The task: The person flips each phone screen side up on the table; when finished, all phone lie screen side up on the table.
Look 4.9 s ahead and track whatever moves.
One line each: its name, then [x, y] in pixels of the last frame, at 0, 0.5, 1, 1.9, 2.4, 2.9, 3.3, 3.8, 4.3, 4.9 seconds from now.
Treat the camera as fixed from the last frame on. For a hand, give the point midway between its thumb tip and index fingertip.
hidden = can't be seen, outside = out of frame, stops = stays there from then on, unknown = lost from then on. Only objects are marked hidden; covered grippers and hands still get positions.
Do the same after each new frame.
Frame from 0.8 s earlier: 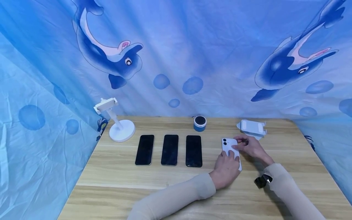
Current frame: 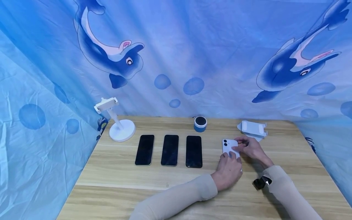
lavender smartphone: [232, 154] [231, 154] [231, 154] [230, 152] [229, 151] [227, 150] [223, 151] [222, 150] stops
left hand: [237, 165] [237, 168] [240, 166] [236, 161] [234, 159] [228, 154] [224, 152] [218, 149] [213, 151] [211, 152]
right hand: [232, 145] [233, 145] [232, 144] [234, 139] [231, 139] [227, 141] [225, 142] [223, 144] [222, 144] [221, 143]

